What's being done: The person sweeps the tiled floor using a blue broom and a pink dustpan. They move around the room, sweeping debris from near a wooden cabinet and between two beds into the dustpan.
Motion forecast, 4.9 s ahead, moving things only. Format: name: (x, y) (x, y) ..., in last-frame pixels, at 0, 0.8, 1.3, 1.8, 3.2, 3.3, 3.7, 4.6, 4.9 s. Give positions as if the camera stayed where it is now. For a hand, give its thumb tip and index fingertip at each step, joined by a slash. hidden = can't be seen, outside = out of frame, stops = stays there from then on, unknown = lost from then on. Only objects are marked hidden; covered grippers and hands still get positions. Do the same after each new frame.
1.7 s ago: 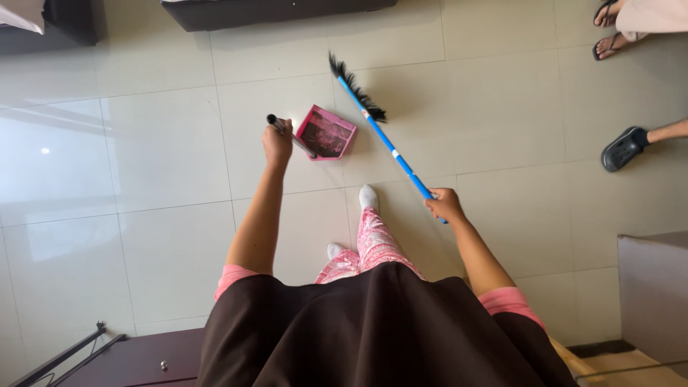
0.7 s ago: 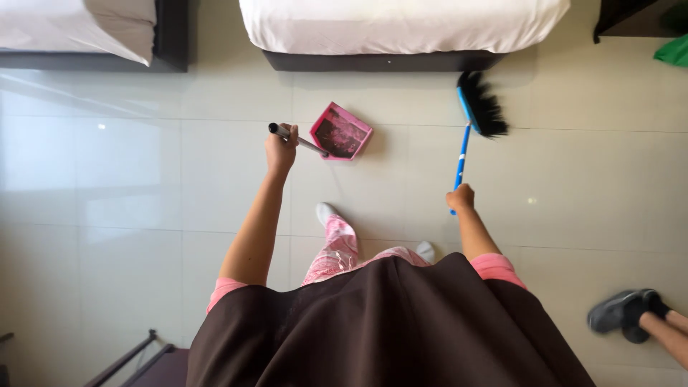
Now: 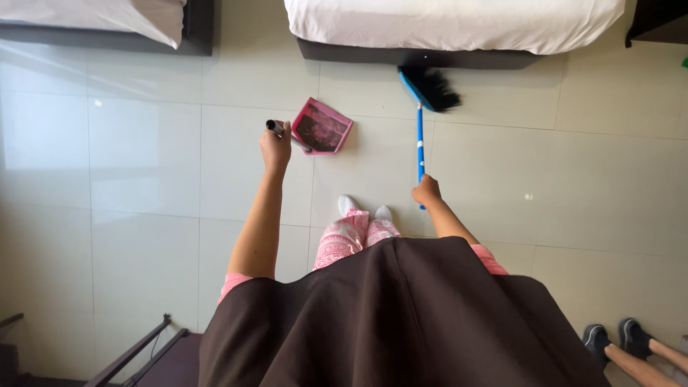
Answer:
blue broom with black bristles: (420, 127) (335, 141) (315, 166) (356, 164) (378, 206) (373, 208) (335, 240) (334, 228) (290, 218)
pink long-handled dustpan: (321, 128) (273, 143) (263, 144) (259, 145) (274, 190) (272, 191) (269, 205) (237, 218) (205, 205)
left hand: (288, 124)/(288, 129) (238, 114)/(236, 122) (238, 116)/(235, 122) (239, 119)/(234, 125) (249, 156)/(244, 162) (248, 158)/(243, 163) (245, 176)/(237, 180) (192, 181)/(193, 188) (159, 170)/(161, 177)
right hand: (419, 191)/(423, 183) (345, 200)/(350, 190) (362, 235)/(364, 217) (350, 217)/(359, 209) (355, 266)/(365, 261) (352, 269)/(361, 264) (335, 306)/(344, 297) (327, 285)/(336, 276) (282, 276)/(294, 266)

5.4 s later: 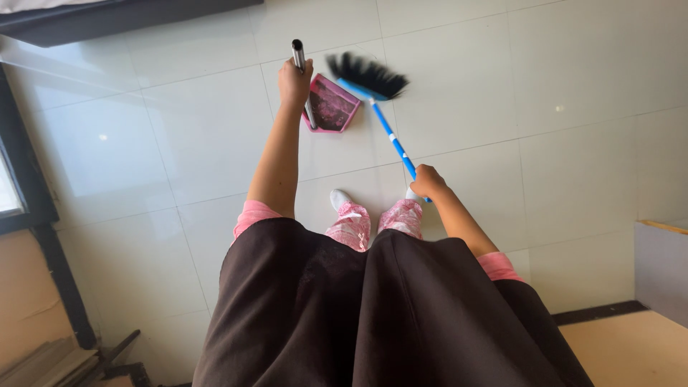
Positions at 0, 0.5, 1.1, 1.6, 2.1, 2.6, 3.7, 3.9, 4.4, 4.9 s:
blue broom with black bristles: (383, 121) (410, 96) (382, 123) (377, 77) outside outside outside outside outside outside
pink long-handled dustpan: (330, 105) (325, 109) (323, 109) (316, 62) (296, 13) outside outside outside outside outside
left hand: (309, 60)/(303, 73) (297, 71)/(292, 83) (288, 70)/(285, 82) (273, 33)/(269, 47) outside/(256, 1) outside outside outside outside outside
right hand: (418, 184)/(418, 182) (434, 164)/(429, 162) (446, 180)/(439, 162) (419, 138)/(413, 122) (387, 38)/(388, 27) (424, 19)/(417, 9) outside outside outside outside

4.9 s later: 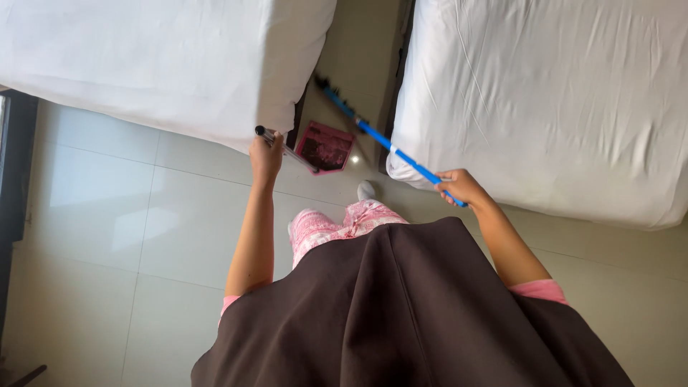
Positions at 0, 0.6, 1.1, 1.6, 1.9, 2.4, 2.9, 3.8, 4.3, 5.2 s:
blue broom with black bristles: (382, 140) (389, 4) (377, 60) (378, 98) (388, 69) (388, 100) (388, 64) (360, 111) (316, 222) (267, 245)
pink long-handled dustpan: (325, 147) (337, 66) (339, 63) (335, 103) (338, 109) (341, 121) (338, 133) (317, 184) (291, 273) (242, 312)
left hand: (276, 135)/(281, 148) (304, 73)/(306, 81) (317, 69)/(320, 75) (308, 85)/(310, 92) (317, 85)/(317, 91) (318, 91)/(317, 99) (313, 114)/(312, 123) (287, 170)/(291, 175) (249, 256)/(250, 255) (199, 322)/(206, 319)
right hand: (440, 188)/(439, 176) (404, 57)/(405, 54) (418, 100)/(417, 93) (433, 117)/(430, 112) (461, 92)/(454, 83) (465, 95)/(454, 92) (435, 94)/(435, 96) (403, 135)/(403, 128) (380, 206)/(372, 194) (321, 232)/(316, 220)

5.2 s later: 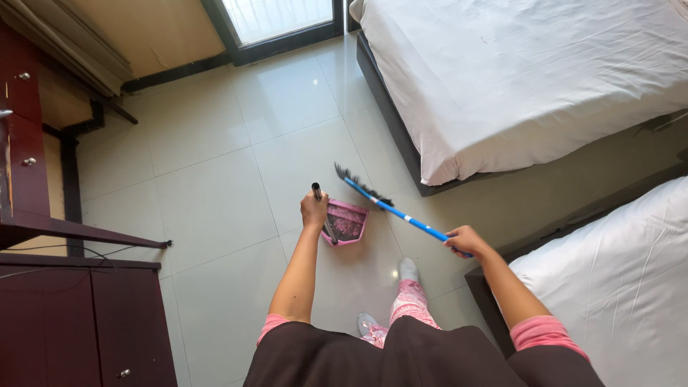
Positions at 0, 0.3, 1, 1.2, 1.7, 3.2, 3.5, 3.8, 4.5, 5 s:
blue broom with black bristles: (398, 213) (405, 178) (387, 182) (375, 181) (346, 182) (341, 148) (340, 121) (360, 106) (318, 86) (318, 84)
pink long-handled dustpan: (344, 223) (344, 203) (322, 176) (315, 173) (290, 159) (294, 116) (295, 97) (295, 82) (281, 66) (274, 47)
left hand: (323, 193)/(323, 198) (321, 181)/(321, 187) (301, 153)/(300, 157) (291, 142)/(290, 147) (285, 127)/(284, 131) (276, 91)/(276, 96) (279, 76)/(279, 81) (279, 62)/(280, 68) (282, 33)/(280, 38) (269, 21)/(266, 27)
right hand: (446, 244)/(445, 236) (434, 221)/(436, 215) (404, 220)/(406, 223) (392, 221)/(394, 223) (382, 230)/(390, 224) (350, 187)/(354, 186) (358, 164)/(367, 162) (357, 147)/(359, 149) (323, 124)/(334, 127) (301, 112)/(306, 117)

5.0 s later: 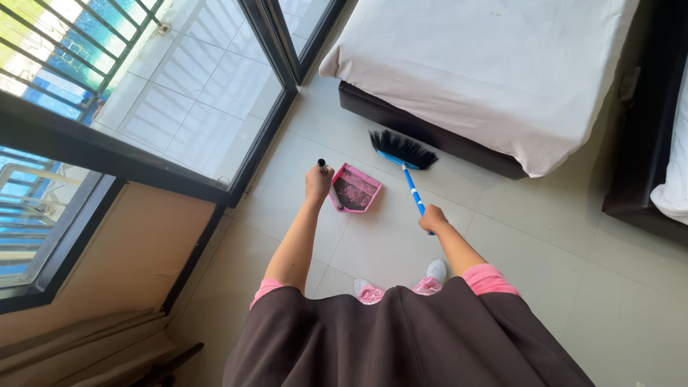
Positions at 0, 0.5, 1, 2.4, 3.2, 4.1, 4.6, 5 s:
blue broom with black bristles: (410, 182) (384, 187) (381, 156) (350, 160) (427, 196) (529, 250) (599, 306) (566, 314)
pink long-handled dustpan: (355, 189) (342, 185) (328, 171) (305, 177) (368, 201) (495, 221) (529, 248) (530, 254)
left hand: (329, 170)/(328, 177) (316, 163)/(316, 168) (296, 155)/(296, 163) (277, 168)/(278, 175) (348, 188)/(347, 193) (474, 193)/(465, 202) (530, 213)/(519, 217) (539, 221)/(525, 220)
right hand: (425, 221)/(426, 219) (440, 224)/(438, 212) (403, 194)/(403, 192) (405, 175)/(401, 168) (479, 239)/(474, 226) (551, 316)/(552, 304) (583, 361)/(581, 355) (547, 359)/(543, 360)

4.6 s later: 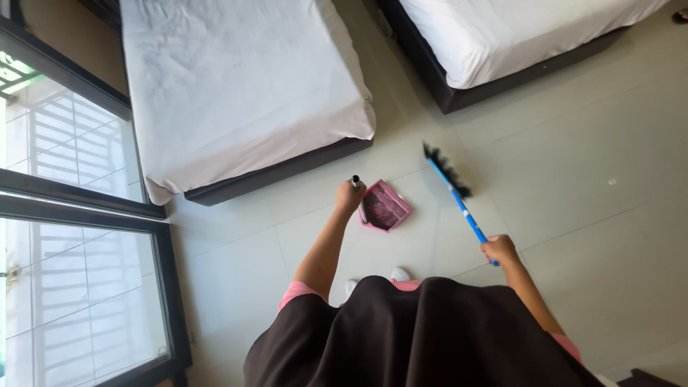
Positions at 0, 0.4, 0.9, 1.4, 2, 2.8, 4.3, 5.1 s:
blue broom with black bristles: (460, 202) (446, 228) (450, 223) (443, 235) (462, 234) (457, 245) stops
pink long-handled dustpan: (384, 206) (389, 209) (391, 208) (400, 212) (394, 209) (402, 209) (399, 210) (396, 212)
left hand: (361, 184)/(358, 192) (371, 184)/(365, 190) (376, 178)/(369, 185) (381, 180)/(376, 185) (383, 179)/(376, 184) (393, 180)/(385, 186) stops
right hand: (482, 249)/(481, 245) (461, 271)/(462, 273) (492, 275)/(494, 266) (457, 278)/(457, 279) (493, 294)/(496, 288) (457, 293)/(462, 290) (460, 287)/(465, 283) (464, 282)/(469, 281)

